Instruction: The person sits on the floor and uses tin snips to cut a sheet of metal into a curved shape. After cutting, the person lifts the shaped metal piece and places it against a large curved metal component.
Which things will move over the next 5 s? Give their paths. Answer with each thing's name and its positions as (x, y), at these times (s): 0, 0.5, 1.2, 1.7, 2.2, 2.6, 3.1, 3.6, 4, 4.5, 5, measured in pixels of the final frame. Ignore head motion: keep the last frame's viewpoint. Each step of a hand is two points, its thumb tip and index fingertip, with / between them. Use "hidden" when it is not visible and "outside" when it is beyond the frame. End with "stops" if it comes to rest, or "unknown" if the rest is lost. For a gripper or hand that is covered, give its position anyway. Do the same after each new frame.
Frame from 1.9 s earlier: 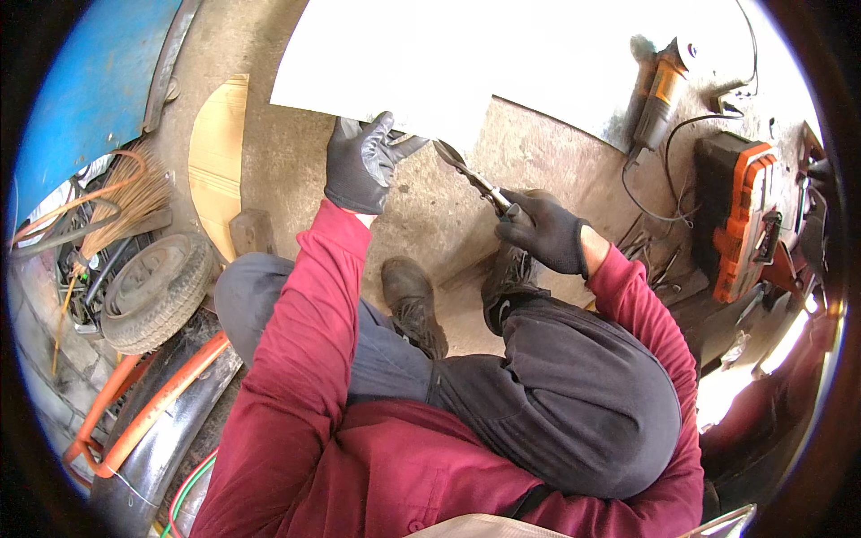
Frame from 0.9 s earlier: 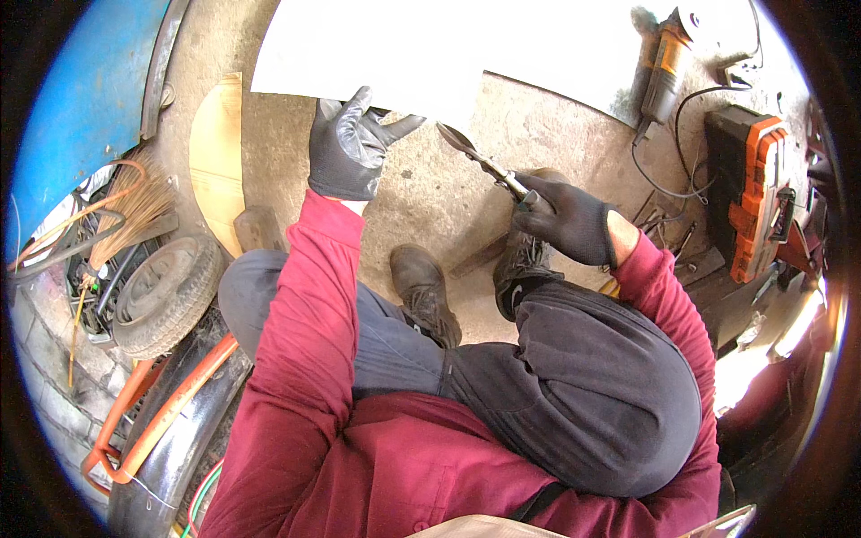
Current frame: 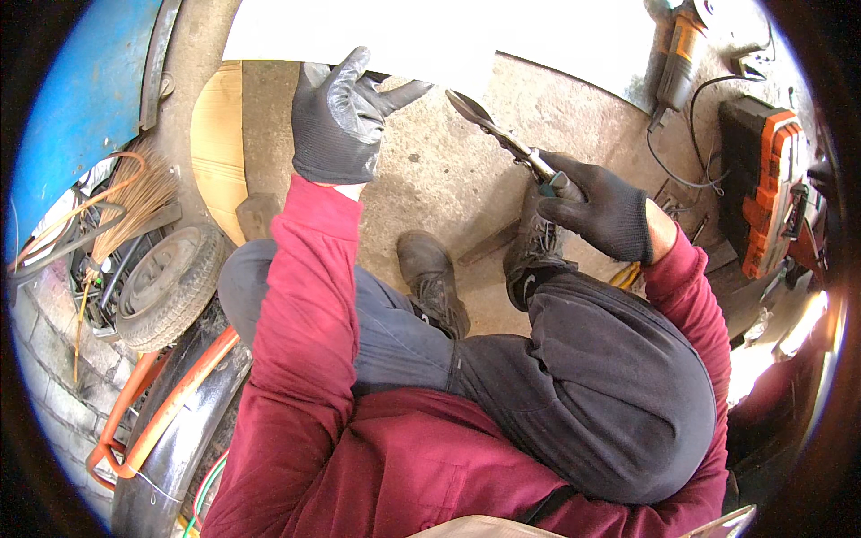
tin snips with blue handles: (519, 149) (522, 146) (515, 139) (512, 142) (510, 141) (504, 145) (502, 147) (500, 146) (498, 147) (513, 159) (518, 153)
shiny metal sheet: (366, 30) (366, 28) (374, 19) (377, 21) (391, 19) (394, 19) (406, 25) (407, 28) (411, 30) (432, 32) (431, 35)
left hand: (361, 55)/(369, 27) (356, 57)/(375, 36) (369, 60)/(364, 28) (374, 62)/(368, 36) (385, 71)/(378, 59) (391, 78)/(382, 67) (402, 91)/(392, 84) (406, 91)/(400, 88) (408, 96)/(401, 95) (408, 98)/(420, 100) (429, 106)/(436, 113)
right hand: (547, 206)/(534, 160) (549, 200)/(537, 151) (543, 188)/(533, 150) (540, 186)/(535, 166) (536, 185)/(527, 162) (531, 186)/(531, 173) (511, 182)/(520, 175) (511, 184)/(523, 179) (510, 183)/(520, 178) (529, 193)/(532, 186) (551, 217)/(541, 200)

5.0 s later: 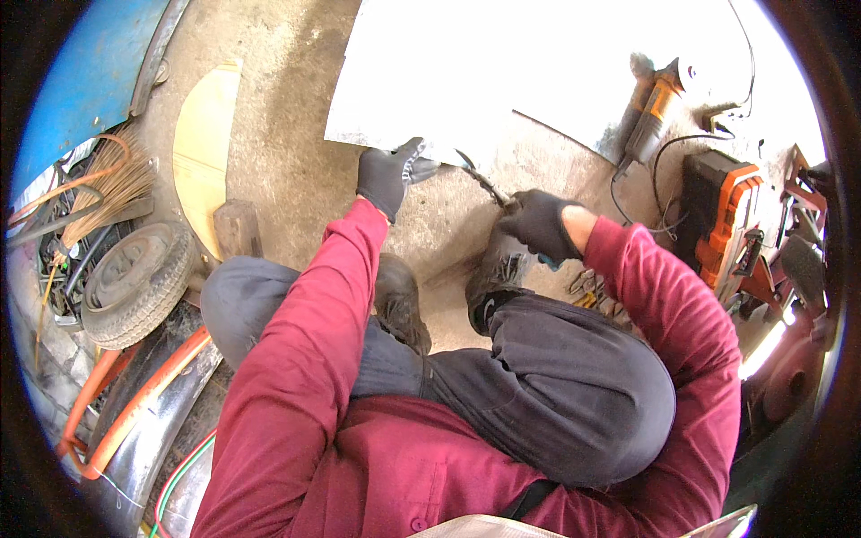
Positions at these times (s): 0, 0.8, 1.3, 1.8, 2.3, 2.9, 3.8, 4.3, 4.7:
tin snips with blue handles: (495, 194) (493, 190) (489, 191) (499, 200) (527, 232) (526, 233) (410, 184) (427, 172) (428, 175)
shiny metal sheet: (433, 73) (436, 80) (437, 77) (454, 89) (485, 118) (488, 122) (387, 61) stops
left hand: (420, 140)/(423, 147) (420, 142)/(426, 150) (417, 145)/(422, 153) (404, 145)/(412, 149) (432, 164)/(417, 146) (428, 175)/(416, 157) (272, 111)/(274, 101) (198, 100)/(218, 93) (329, 121)/(349, 132)
right hand: (519, 254)/(511, 237) (503, 222)/(509, 215) (487, 218)/(498, 215) (506, 230)/(508, 220) (534, 265)/(539, 255) (523, 260)/(530, 259) (400, 207)/(416, 209) (416, 198)/(434, 196) (426, 205)/(437, 202)

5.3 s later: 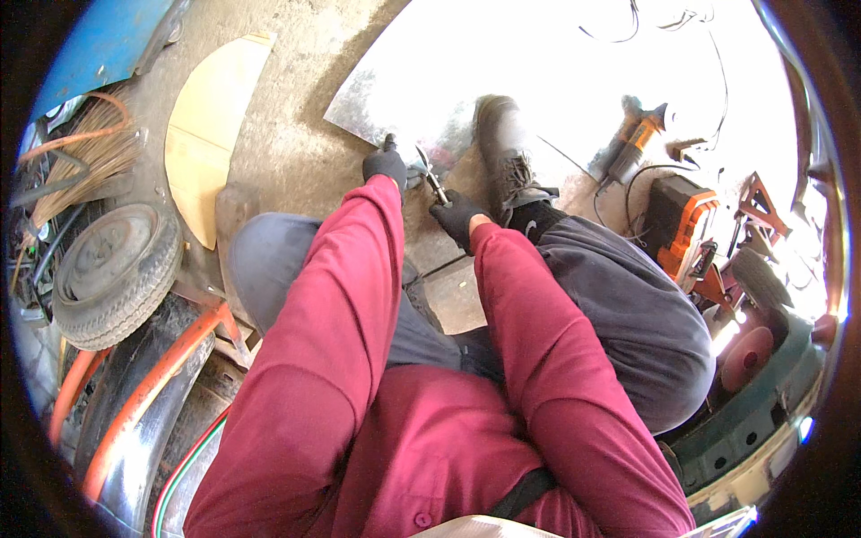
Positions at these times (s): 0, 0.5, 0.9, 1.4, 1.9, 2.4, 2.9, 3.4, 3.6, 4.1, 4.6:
tin snips with blue handles: (436, 186) (440, 183) (441, 183) (444, 181) (442, 177) (437, 176) (435, 173) (433, 170) (435, 167) (431, 160) (444, 181)
shiny metal sheet: (437, 81) (429, 78) (434, 78) (432, 77) (431, 73) (430, 71) (429, 67) (431, 66) (431, 65) (431, 65) (437, 72)
left hand: (390, 134)/(391, 148) (386, 142)/(397, 152) (394, 136)/(407, 153) (394, 138)/(406, 159) (396, 136)/(407, 152) (398, 136)/(411, 153) (398, 135)/(412, 151) (397, 137)/(413, 151) (394, 138)/(409, 151) (393, 131)/(407, 145) (402, 149)/(421, 167)
right hand: (433, 208)/(438, 209) (435, 209)/(451, 218) (431, 205)/(439, 206) (433, 201)/(443, 208) (432, 198)/(438, 204) (427, 197)/(436, 202) (426, 195)/(432, 197) (424, 189)/(431, 191) (417, 180)/(428, 188) (416, 176)/(425, 187) (434, 196)/(434, 197)

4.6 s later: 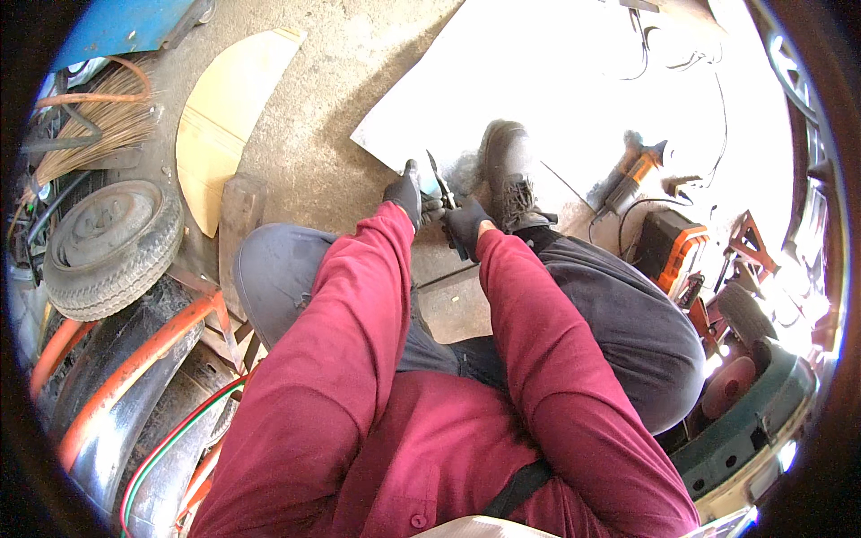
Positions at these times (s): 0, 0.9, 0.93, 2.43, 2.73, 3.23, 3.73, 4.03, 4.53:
left hand: (411, 161)/(426, 180) (418, 164)/(430, 186) (418, 164)/(431, 185) (410, 177)/(403, 167) (415, 181)/(407, 176) (399, 154)/(401, 179) (400, 139)/(419, 164) stops
right hand: (436, 209)/(436, 210) (430, 207)/(435, 216) (430, 207)/(433, 215) (428, 213)/(431, 215) (428, 225)/(435, 239) (432, 227)/(436, 236) (438, 237)/(430, 236) (430, 219)/(433, 224) (436, 211)/(431, 214)

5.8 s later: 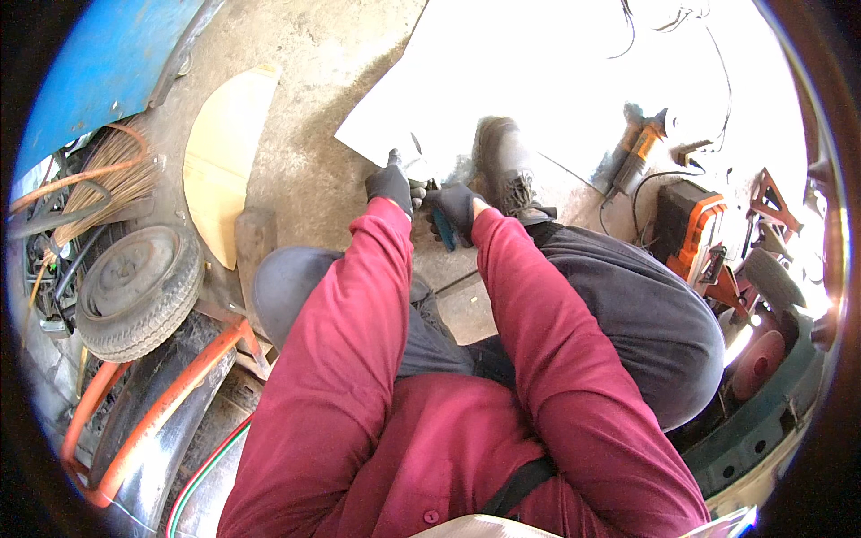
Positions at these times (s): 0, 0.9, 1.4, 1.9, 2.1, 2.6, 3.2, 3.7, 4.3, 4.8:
tin snips with blue handles: (432, 186) (425, 183) (430, 196) (428, 187) (432, 184) (428, 174) (426, 175) (422, 168) (423, 165) (418, 154)
left hand: (392, 150)/(416, 164) (392, 150)/(413, 167) (393, 166)/(416, 189) (395, 154)/(410, 180) (398, 156)/(417, 171) (396, 153)/(412, 160) (399, 154)/(413, 152) (406, 150)/(413, 161) stops
right hand: (423, 202)/(425, 209) (416, 195)/(415, 204) (427, 208)/(423, 210) (426, 205)/(424, 214) (422, 196)/(424, 210) (417, 197)/(424, 208) (414, 182)/(418, 202) (412, 187)/(410, 195) (409, 172)/(404, 180) (407, 175)/(405, 184)

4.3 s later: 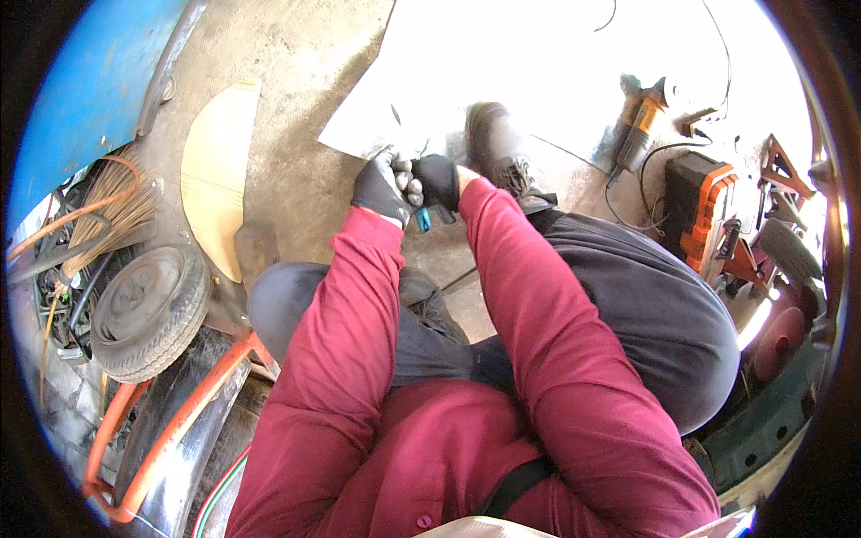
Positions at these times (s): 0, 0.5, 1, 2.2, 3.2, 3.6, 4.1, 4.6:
tin snips with blue handles: (412, 159) (406, 149) (406, 149) (436, 187) (427, 172) (424, 167) (421, 163) (419, 156)
shiny metal sheet: (428, 81) (425, 76) (423, 73) (451, 100) (457, 95) (462, 93) (470, 93) (478, 93)
left hand: (392, 144)/(398, 160) (393, 141)/(395, 155) (390, 139)/(396, 154) (408, 175)/(430, 197) (412, 163)/(423, 184) (411, 155)/(416, 176) (418, 156)/(421, 178) (406, 152)/(409, 174)
right hand: (398, 168)/(394, 177) (397, 171)/(396, 180) (396, 151)/(395, 157) (420, 192)/(430, 204) (411, 194)/(412, 204) (405, 187)/(406, 197) (401, 186)/(400, 196) (402, 171)/(399, 181)

